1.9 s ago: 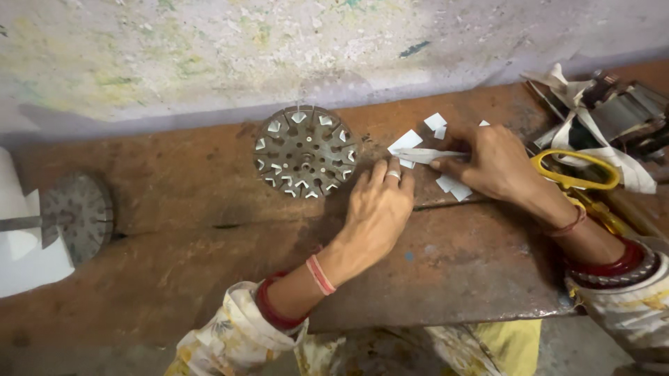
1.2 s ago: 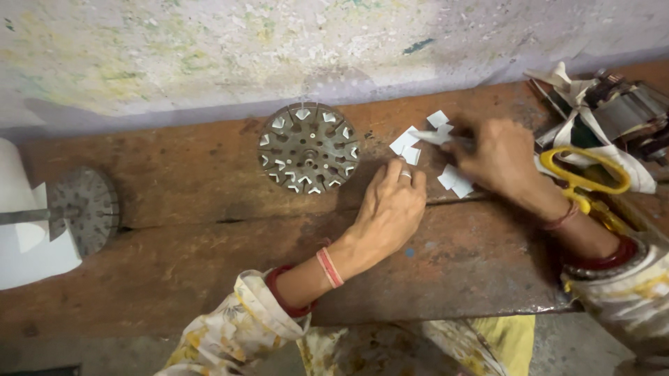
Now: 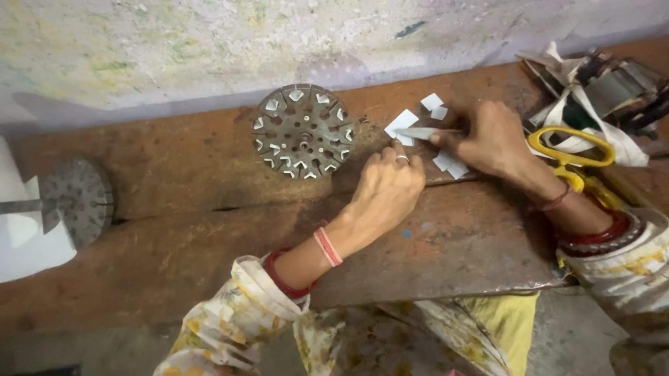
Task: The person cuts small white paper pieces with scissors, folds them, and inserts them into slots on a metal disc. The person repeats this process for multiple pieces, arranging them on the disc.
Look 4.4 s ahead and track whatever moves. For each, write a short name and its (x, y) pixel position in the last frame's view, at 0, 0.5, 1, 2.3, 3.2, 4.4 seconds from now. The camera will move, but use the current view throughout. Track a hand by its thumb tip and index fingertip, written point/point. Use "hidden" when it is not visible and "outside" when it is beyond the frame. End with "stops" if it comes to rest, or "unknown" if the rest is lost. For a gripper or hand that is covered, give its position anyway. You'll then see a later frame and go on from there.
small white paper piece: (406, 138) (407, 137) (407, 134) hidden (393, 142) (393, 143)
left hand: (402, 177)/(401, 172) (407, 182)/(404, 176) (402, 161)/(404, 147) (413, 158)/(407, 145) (385, 181)/(392, 171) (392, 176)/(398, 154)
right hand: (435, 139)/(444, 120) (431, 139)/(442, 119) (442, 122)/(454, 113) (438, 128)/(453, 118) (436, 150)/(451, 142) (442, 151)/(455, 144)

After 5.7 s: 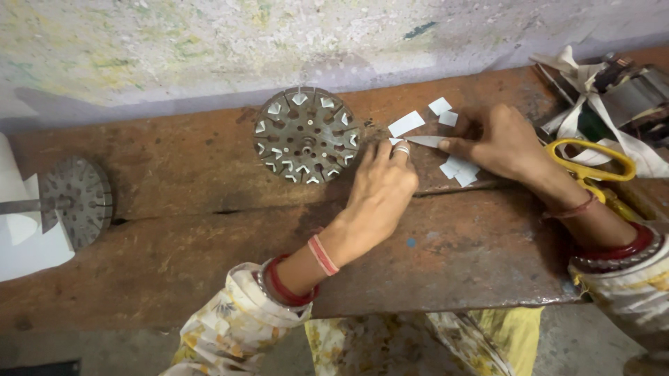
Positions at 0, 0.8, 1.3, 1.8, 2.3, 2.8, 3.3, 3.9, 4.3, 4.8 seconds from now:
large yellow-handled scissors: (516, 156) (517, 156) (519, 156) (521, 158) (517, 158) (515, 157) (501, 163) (505, 163) (508, 163) (516, 163)
small white paper piece: (397, 143) (397, 144) (397, 143) (398, 144) (397, 143) (401, 147) (400, 151) (406, 157) (407, 156) (410, 153)
left hand: (389, 191)/(401, 171) (390, 189)/(399, 175) (392, 189)/(401, 172) (392, 190)/(399, 177) (392, 184)/(400, 170) (390, 170)/(400, 149) (387, 191)/(395, 168) (396, 202)/(397, 190) (392, 197)/(401, 177) (400, 200)/(407, 184)
right hand: (444, 146)/(459, 141) (441, 153)/(454, 135) (449, 149)/(461, 144) (443, 159)/(460, 155) (443, 148)/(459, 137) (444, 144)/(459, 139) (432, 156)/(436, 137) (436, 160)/(449, 148) stops

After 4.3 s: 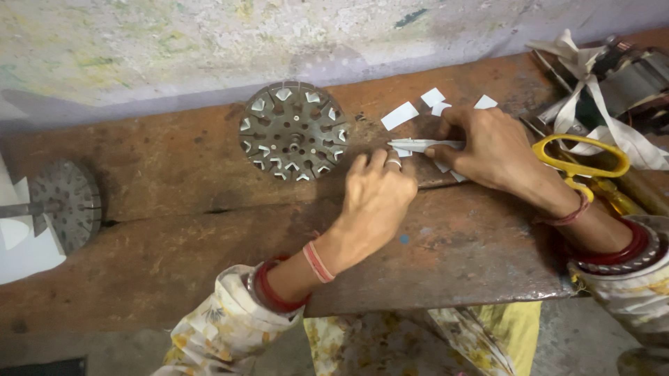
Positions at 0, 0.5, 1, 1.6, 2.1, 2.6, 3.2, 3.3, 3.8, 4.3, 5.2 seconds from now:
large yellow-handled scissors: (506, 154) (515, 153) (515, 149) (513, 149) (509, 145) (512, 133) (505, 140) (506, 140) (509, 139) (521, 136) (521, 140)
small white paper piece: (402, 149) (406, 146) (407, 145) (407, 144) (408, 145) (410, 138) (406, 130) (406, 130) (408, 132) (410, 132) (396, 135)
left hand: (389, 192)/(397, 171) (396, 194)/(404, 178) (407, 199)/(409, 180) (407, 197)/(415, 172) (407, 195)/(415, 173) (398, 164)/(406, 151) (389, 150)/(401, 135) (381, 153)/(395, 138) (390, 163)/(395, 152) (409, 178)/(415, 151) (400, 174)/(404, 161)
right hand: (435, 154)/(447, 143) (436, 152)/(451, 139) (437, 152)/(452, 142) (440, 150)/(448, 140) (433, 148)/(448, 131) (445, 115)/(462, 106) (438, 125)/(452, 117) (437, 124)/(453, 117) (440, 127)/(457, 117) (447, 127)/(459, 112) (446, 138)/(457, 128)

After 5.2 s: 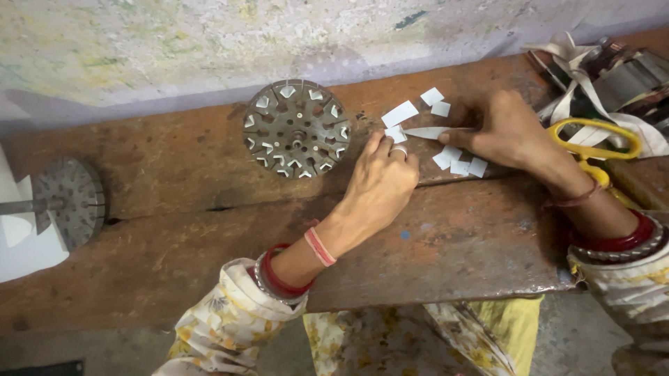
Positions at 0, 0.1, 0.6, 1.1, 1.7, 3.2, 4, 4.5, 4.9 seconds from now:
large yellow-handled scissors: (518, 140) (519, 142) (518, 141) (520, 142) (515, 144) (523, 135) (483, 146) stops
small white paper piece: (395, 135) (395, 134) (395, 135) (395, 135) (394, 134) (401, 138) (414, 139) (418, 135) (418, 132)
left hand: (400, 174)/(403, 160) (399, 173)/(404, 158) (400, 172)/(404, 159) (399, 175)/(404, 157) (404, 175)/(411, 152) (379, 161)/(392, 146) (406, 134)/(412, 135) (408, 138)/(406, 134) (407, 139)/(405, 130)
right hand: (445, 138)/(455, 128) (444, 143)/(454, 133) (445, 139)/(454, 130) (444, 138)/(451, 128) (441, 144)/(451, 133) (453, 119)/(466, 102) (417, 153)/(413, 122) (427, 148)/(418, 116) (425, 135)/(427, 120)

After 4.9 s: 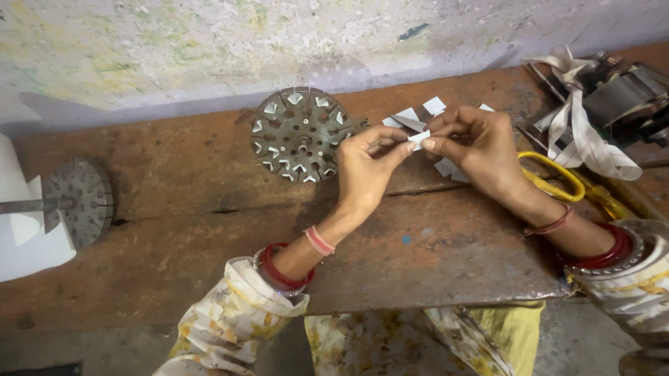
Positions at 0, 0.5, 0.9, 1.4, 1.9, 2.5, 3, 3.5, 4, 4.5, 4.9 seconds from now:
right hand: (426, 143)/(429, 128) (426, 142)/(431, 134) (424, 145)/(426, 131) (429, 150)/(431, 149) (428, 147)/(429, 137) (425, 152)/(419, 136) (425, 157)/(420, 141) (426, 145)/(427, 138) (431, 143)/(434, 134) (430, 149)/(431, 115) (430, 152)/(426, 126)

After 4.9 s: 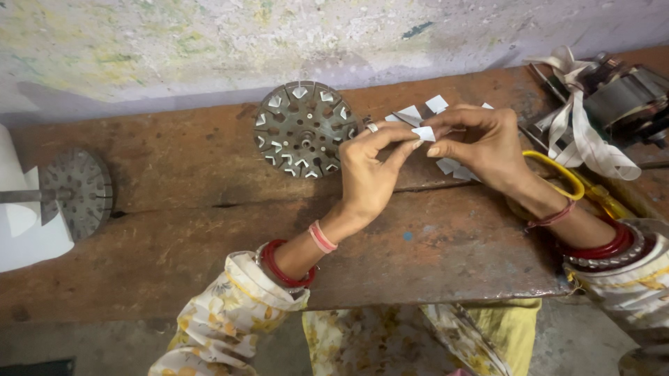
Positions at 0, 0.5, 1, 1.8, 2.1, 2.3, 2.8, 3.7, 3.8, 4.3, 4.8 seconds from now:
small white paper piece: (423, 134) (424, 139) (422, 137) (419, 143) (414, 149) (411, 150) (414, 151) (415, 145) (415, 144) (416, 141) (416, 137)
left hand: (417, 143)/(417, 133) (416, 150)/(415, 140) (416, 149)/(416, 136) (413, 148)/(409, 139) (406, 152)/(403, 149) (402, 152)/(399, 152) (394, 156)/(398, 152) (396, 166)/(397, 164) (394, 164)/(400, 161) (414, 152)/(410, 135) (409, 141)/(408, 125)
right hand: (430, 150)/(427, 125) (432, 146)/(432, 137) (431, 146)/(431, 138) (432, 148)/(427, 134) (434, 156)/(422, 143) (427, 158)/(422, 146) (428, 155)/(425, 145) (422, 157)/(418, 147) (423, 155)/(410, 142) (426, 139)/(425, 129) (426, 140)/(425, 125)

